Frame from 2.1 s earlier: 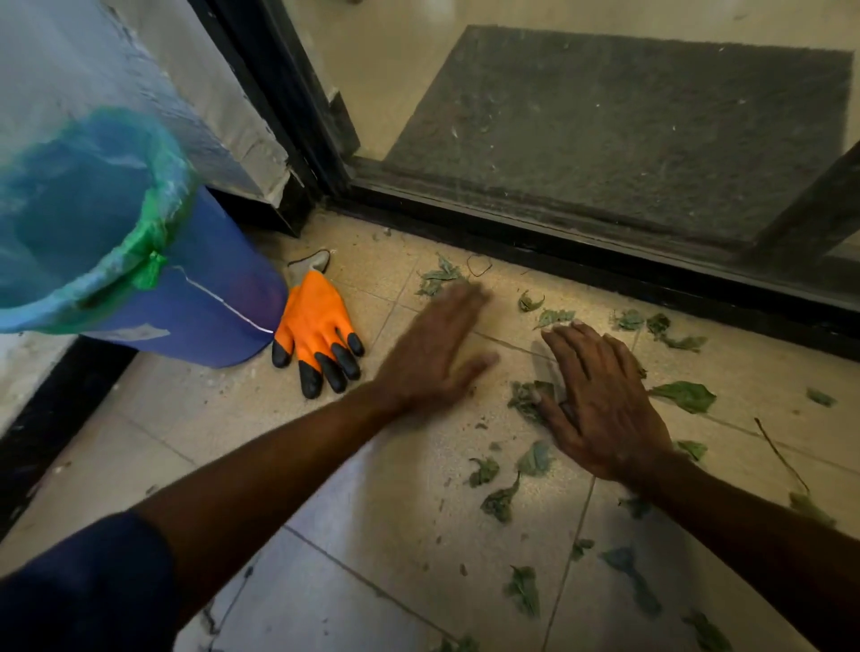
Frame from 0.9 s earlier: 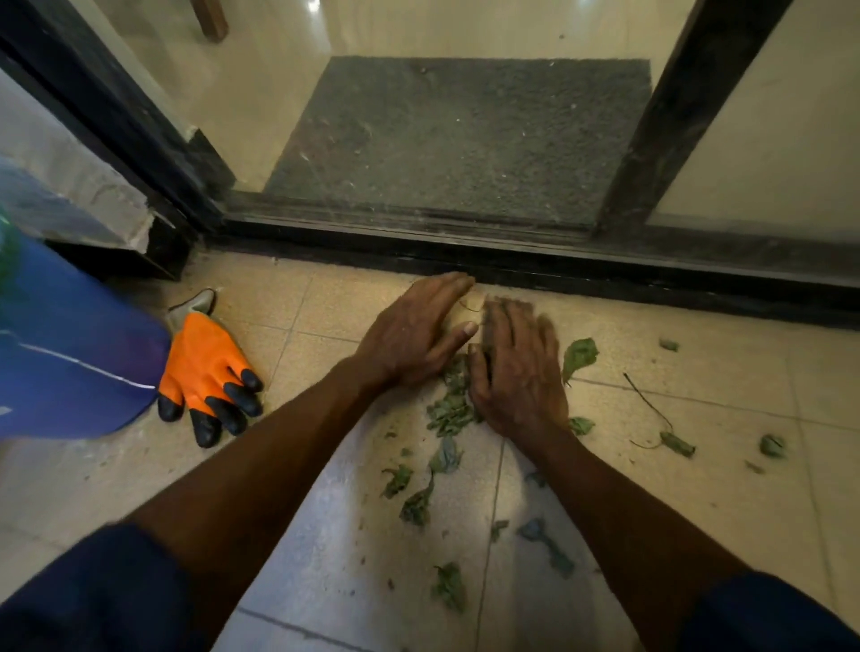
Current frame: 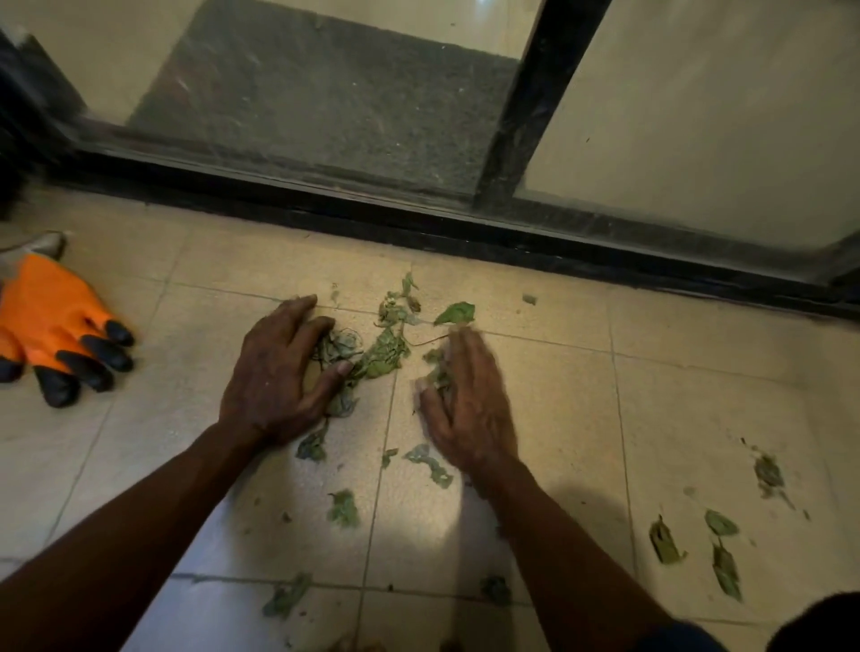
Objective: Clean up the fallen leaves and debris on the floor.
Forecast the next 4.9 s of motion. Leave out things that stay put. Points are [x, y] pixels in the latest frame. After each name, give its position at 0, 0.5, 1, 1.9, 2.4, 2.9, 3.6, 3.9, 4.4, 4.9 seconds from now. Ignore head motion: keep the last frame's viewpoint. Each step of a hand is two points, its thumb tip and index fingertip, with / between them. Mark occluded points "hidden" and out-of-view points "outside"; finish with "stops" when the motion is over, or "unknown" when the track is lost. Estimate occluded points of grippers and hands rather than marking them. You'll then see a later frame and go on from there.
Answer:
first handful of dry green leaves: [372, 352] [340, 348] [350, 398] [335, 359] [86, 346] outside outside outside hidden hidden
left hand: [345, 362]/[326, 320] [348, 361]/[328, 302] [367, 428]/[344, 337] [334, 353]/[328, 353] [68, 304]/[97, 336] outside outside outside [379, 385]/[341, 330] [371, 317]/[340, 268]
right hand: [423, 375]/[461, 325] [348, 373]/[357, 305] [348, 421]/[353, 356] [361, 330]/[332, 346] [152, 333]/[91, 331] outside outside [55, 167]/[28, 212] [425, 319]/[436, 290] [453, 373]/[471, 318]

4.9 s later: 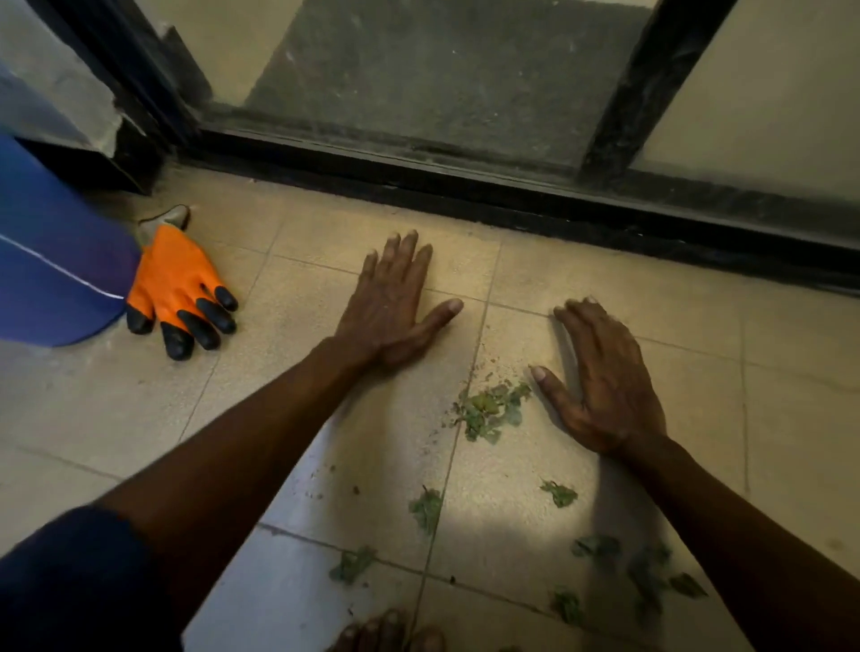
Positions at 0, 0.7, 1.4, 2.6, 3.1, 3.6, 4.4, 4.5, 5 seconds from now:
second handful of dry green leaves: [489, 409] [496, 408] [651, 554] [703, 542] [720, 546] [773, 547] [741, 460] [709, 438] [606, 398]
left hand: [454, 300]/[425, 247] [482, 505]/[466, 395] [670, 623]/[669, 493] [762, 497]/[753, 433] [706, 626]/[752, 481] [800, 617]/[827, 541] [790, 405]/[772, 432] [733, 372]/[724, 394] [618, 337]/[593, 357]
right hand: [538, 367]/[563, 308] [535, 370]/[557, 316] outside [759, 536]/[822, 469] [715, 572]/[801, 498] outside [775, 567]/outside [722, 529]/[849, 521] [655, 562]/[773, 537]

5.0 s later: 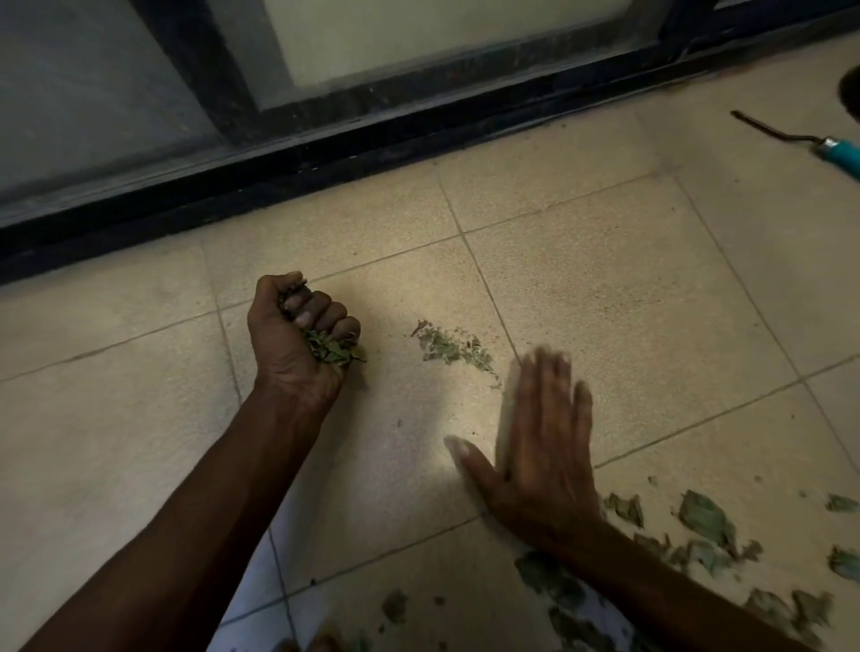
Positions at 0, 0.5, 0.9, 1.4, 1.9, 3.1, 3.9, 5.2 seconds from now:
second handful of dry green leaves: [324, 341] [320, 366] [298, 375] [302, 377] [294, 386] hidden hidden hidden
left hand: [304, 281]/[289, 313] [301, 304]/[286, 337] [278, 316]/[264, 347] [281, 312]/[268, 343] [276, 321]/[262, 353] unknown
right hand: [458, 441]/[529, 361] [383, 348]/[400, 280] [400, 373]/[427, 297] [459, 406]/[423, 385] [520, 335]/[506, 310] unknown

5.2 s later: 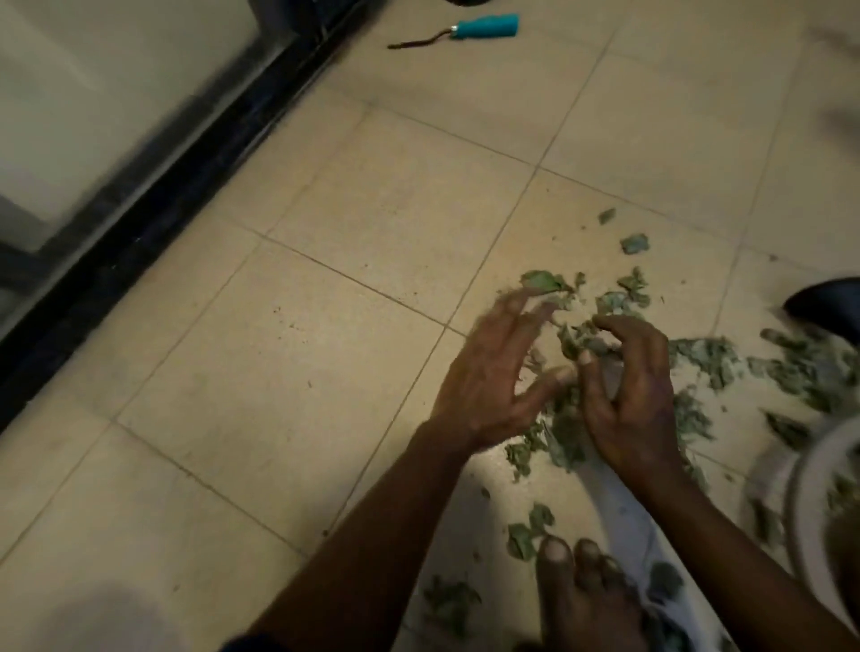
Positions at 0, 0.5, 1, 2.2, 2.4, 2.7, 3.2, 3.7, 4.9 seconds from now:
large handful of dry green leaves: [585, 370] [585, 370] [568, 370] [591, 371] [588, 364] [591, 364] [608, 371] [619, 367] hidden
left hand: [564, 368]/[546, 302] [549, 398]/[482, 354] [369, 318]/[301, 293] [627, 319]/[592, 260] [639, 242]/[615, 190] [677, 275]/[659, 234] [644, 405]/[642, 309] [651, 332]/[619, 337] unknown
right hand: [592, 354]/[599, 322] [616, 408]/[621, 376] [575, 388]/[582, 354] [651, 331]/[687, 293] [670, 330]/[704, 298] [671, 328]/[702, 297] [630, 378]/[656, 310] [667, 333]/[669, 355] unknown

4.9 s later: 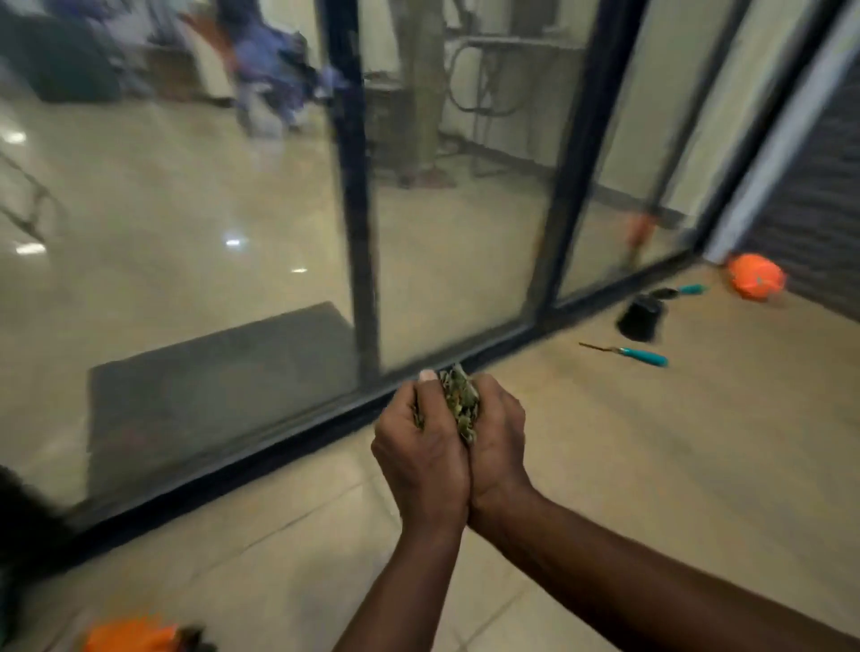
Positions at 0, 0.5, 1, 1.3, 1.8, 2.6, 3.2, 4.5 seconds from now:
large handful of dry green leaves: [454, 401] outside outside outside outside hidden hidden hidden
left hand: [426, 370]/[451, 415] outside outside outside outside [663, 591]/[644, 553] [709, 616]/[691, 551] outside
right hand: [461, 387]/[446, 405] outside outside outside [20, 545]/outside [694, 615]/[719, 596] [753, 637]/[793, 639] outside

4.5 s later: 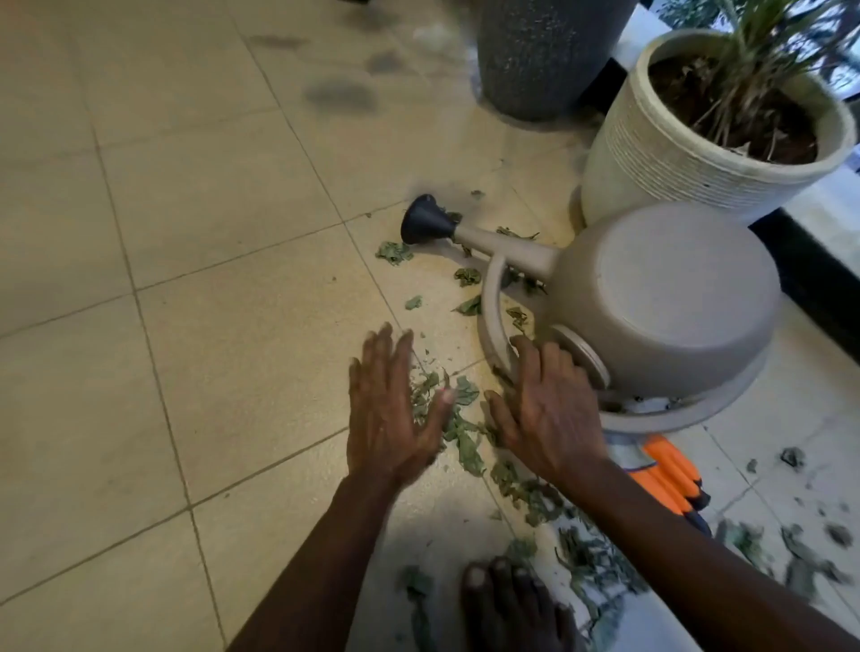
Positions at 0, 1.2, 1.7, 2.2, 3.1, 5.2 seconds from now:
fourth handful of dry green leaves: [450, 417] [466, 415] [466, 415] [489, 402] [488, 406] hidden
gray watering can with black nozzle: [658, 307] [254, 203] [235, 199] stops
left hand: [449, 387]/[405, 333] [364, 426]/[322, 391] [506, 410]/[458, 357] [496, 415]/[454, 364] [498, 390]/[480, 390] unknown
right hand: [491, 391]/[516, 348] [299, 326]/[289, 310] [503, 329]/[508, 302] [525, 384]/[528, 347] [506, 433]/[554, 394] unknown

